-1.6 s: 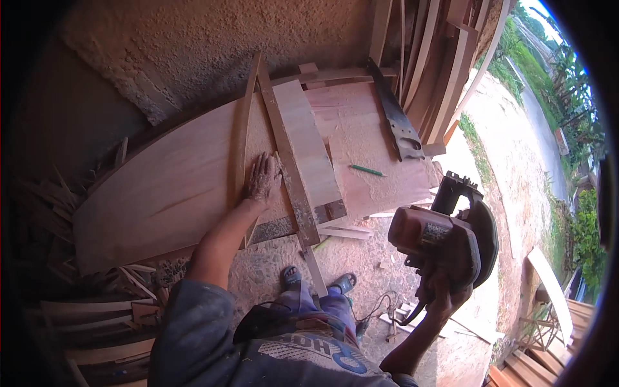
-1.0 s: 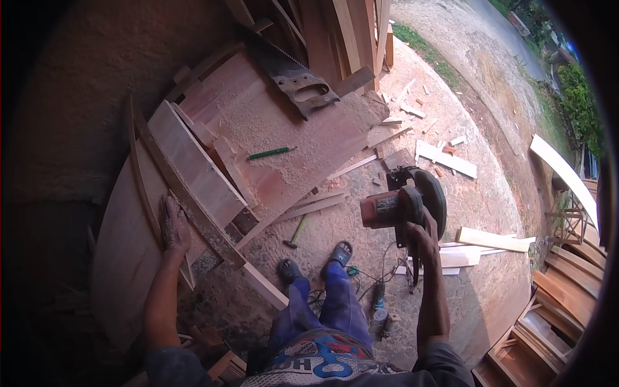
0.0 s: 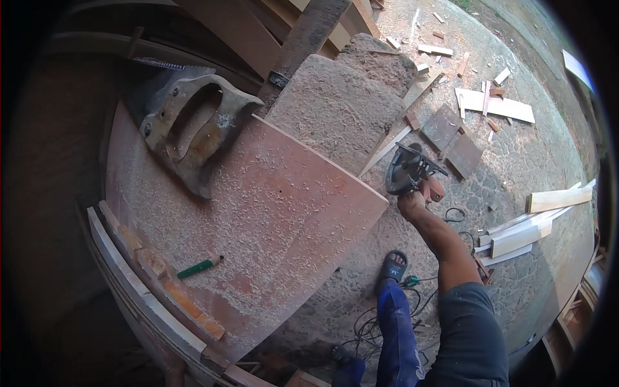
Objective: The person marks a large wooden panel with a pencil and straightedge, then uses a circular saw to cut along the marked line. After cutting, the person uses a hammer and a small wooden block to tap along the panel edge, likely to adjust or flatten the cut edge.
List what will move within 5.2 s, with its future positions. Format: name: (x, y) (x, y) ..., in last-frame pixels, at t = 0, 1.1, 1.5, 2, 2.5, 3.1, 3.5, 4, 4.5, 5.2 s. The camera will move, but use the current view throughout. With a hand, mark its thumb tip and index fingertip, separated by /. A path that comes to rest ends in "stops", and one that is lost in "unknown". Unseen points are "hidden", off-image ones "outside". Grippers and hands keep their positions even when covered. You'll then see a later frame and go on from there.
circular saw: (413, 172) (410, 176) (406, 185) stops
triangular wooden straightedge jig: (145, 317) (148, 309) (150, 305) (150, 299) (157, 302) (157, 302) (157, 302) (159, 304) (144, 310) (103, 253)
green pencil: (198, 268) (198, 268) (198, 268) (198, 268) (198, 268) (198, 268) (198, 268) (197, 260) (250, 384) (402, 348)
thin wood offcut strips: (160, 271) (160, 271) (160, 271) (160, 271) (135, 234) (108, 204) hidden hidden hidden hidden
left hand: (163, 326)/(147, 312) (155, 314)/(144, 304) (170, 329)/(150, 316) (168, 322)/(148, 310) (226, 380)/(229, 375) (205, 373)/(217, 355) (198, 363)/(210, 346) (225, 363)/(237, 354) (220, 370)/(227, 363) (258, 385)/(279, 377)
right hand: (405, 207)/(404, 204) (397, 213)/(397, 207) (346, 307)/(343, 298) (197, 286)/(190, 268) (169, 231)/(152, 211) (143, 211)/(133, 187) unknown

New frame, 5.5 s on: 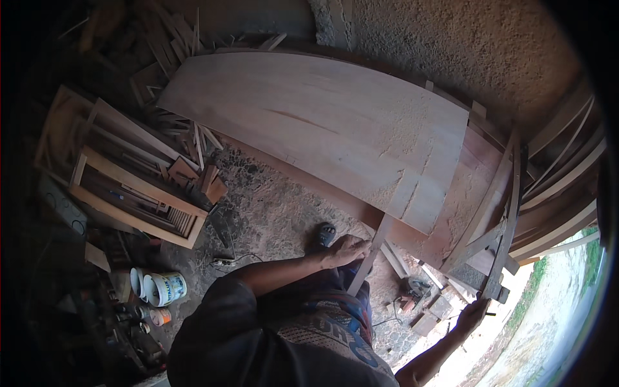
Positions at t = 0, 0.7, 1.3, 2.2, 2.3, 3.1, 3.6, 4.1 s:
green pencil: (489, 313) (398, 272) hidden hidden hidden hidden hidden hidden
long wooden batten: (375, 244) (375, 244) (459, 215) (371, 105) (361, 105) (333, 117) hidden hidden
large pale wooden panel: (324, 126) (336, 121) (319, 123) (294, 112) stops
left hand: (368, 243)/(364, 255) (351, 181)/(362, 182) (350, 176)/(363, 178) (291, 174)/(293, 175) (286, 168)/(286, 169) (272, 329)/(275, 330) (288, 334)/(292, 331) (295, 339)/(297, 335)
right hand: (480, 300)/(487, 295) (390, 269)/(392, 266) (399, 276)/(407, 270) (418, 205)/(425, 174) (423, 195)/(427, 164) (321, 252)/(317, 251) (254, 288)/(255, 289) (214, 267)/(214, 267)

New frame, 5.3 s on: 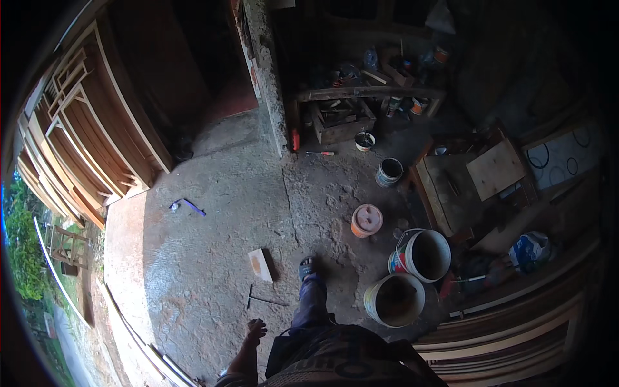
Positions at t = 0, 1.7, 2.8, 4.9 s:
wooden-handled chisel: hidden (348, 111) (348, 111) (369, 198)
left hand: (261, 315)/(261, 318) (317, 155)/(315, 158) (316, 146)/(313, 149) (360, 187)/(361, 182)
right hand: (383, 340)/(385, 336) (334, 122)/(334, 123) (362, 125)/(362, 123) (258, 250)/(258, 250)

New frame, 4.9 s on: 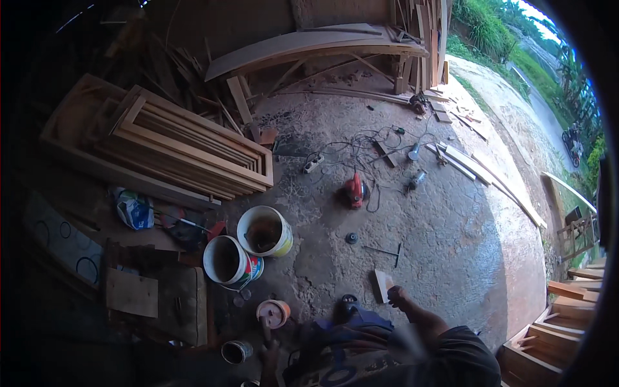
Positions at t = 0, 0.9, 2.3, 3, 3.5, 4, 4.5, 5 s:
wooden-handled chisel: (267, 334) (247, 210) (304, 66) (324, 52) (325, 57) (327, 61) (329, 66) (334, 61)
green-handled hammer: (369, 106) (369, 106) (369, 106) (369, 106) (381, 109) (376, 109) (386, 64) (348, 58)
left hand: (273, 340)/(270, 345) (250, 191)/(243, 196) (304, 50)/(303, 48) (337, 45)/(336, 42) (332, 41)/(331, 38) (328, 42)/(327, 37) (339, 47)/(339, 45) (336, 48)/(336, 48)
right hand: (387, 295)/(387, 296) (357, 239)/(361, 243) (352, 121)/(354, 127) (350, 104)/(350, 107) (370, 111)/(373, 114) (370, 109)/(370, 111) (379, 70)/(383, 72) (346, 63)/(348, 66)

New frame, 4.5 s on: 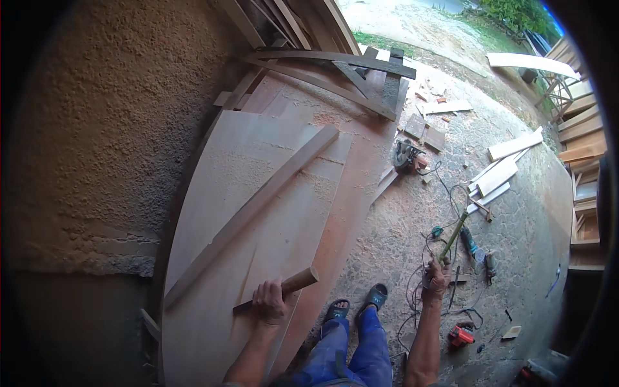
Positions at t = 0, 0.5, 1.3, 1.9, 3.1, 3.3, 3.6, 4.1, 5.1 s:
wooden-handled chisel: (280, 290) (267, 283) (275, 258) (290, 268) (298, 310) (297, 310) (295, 307) (294, 291) (288, 295)
green-handled hammer: (449, 247) (412, 351) outside outside outside outside outside outside (262, 384)
left hand: (291, 288)/(279, 279) (281, 291)/(269, 277) (284, 276)/(269, 259) (295, 283)/(286, 269) (316, 329)/(309, 321) (311, 328)/(305, 322) (309, 324)/(305, 319) (314, 309)/(311, 301) (304, 313)/(302, 305)
right hand: (435, 261)/(440, 256) (404, 346)/(405, 338) (388, 382)/(386, 376) outside outside outside outside outside outside

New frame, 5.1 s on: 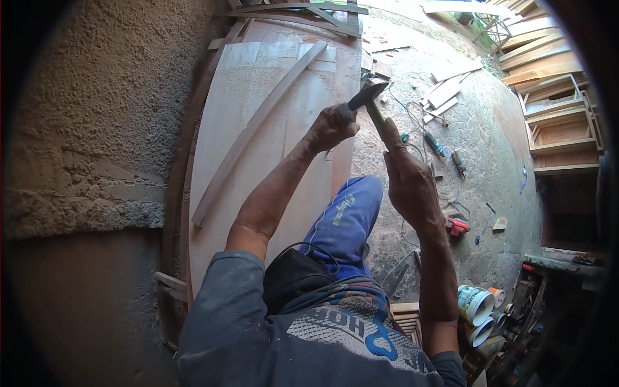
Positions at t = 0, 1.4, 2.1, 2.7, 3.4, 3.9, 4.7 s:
wooden-handled chisel: (339, 118) (343, 108) (345, 114) (338, 122) (337, 131) (351, 122) (335, 119)
green-handled hammer: (377, 116) (415, 170) (411, 177) (376, 128) (372, 140) (428, 156) (397, 122)
left hand: (356, 127)/(351, 123) (360, 110)/(353, 112) (359, 122)/(354, 119) (356, 127)/(348, 129) (351, 137)/(346, 134) (366, 129)/(359, 124) (349, 126)/(343, 125)
right hand: (394, 155)/(396, 114) (408, 203)/(425, 174) (405, 208)/(421, 179) (383, 166)/(383, 129) (381, 181)/(384, 143) (413, 192)/(437, 162) (394, 174)/(409, 133)

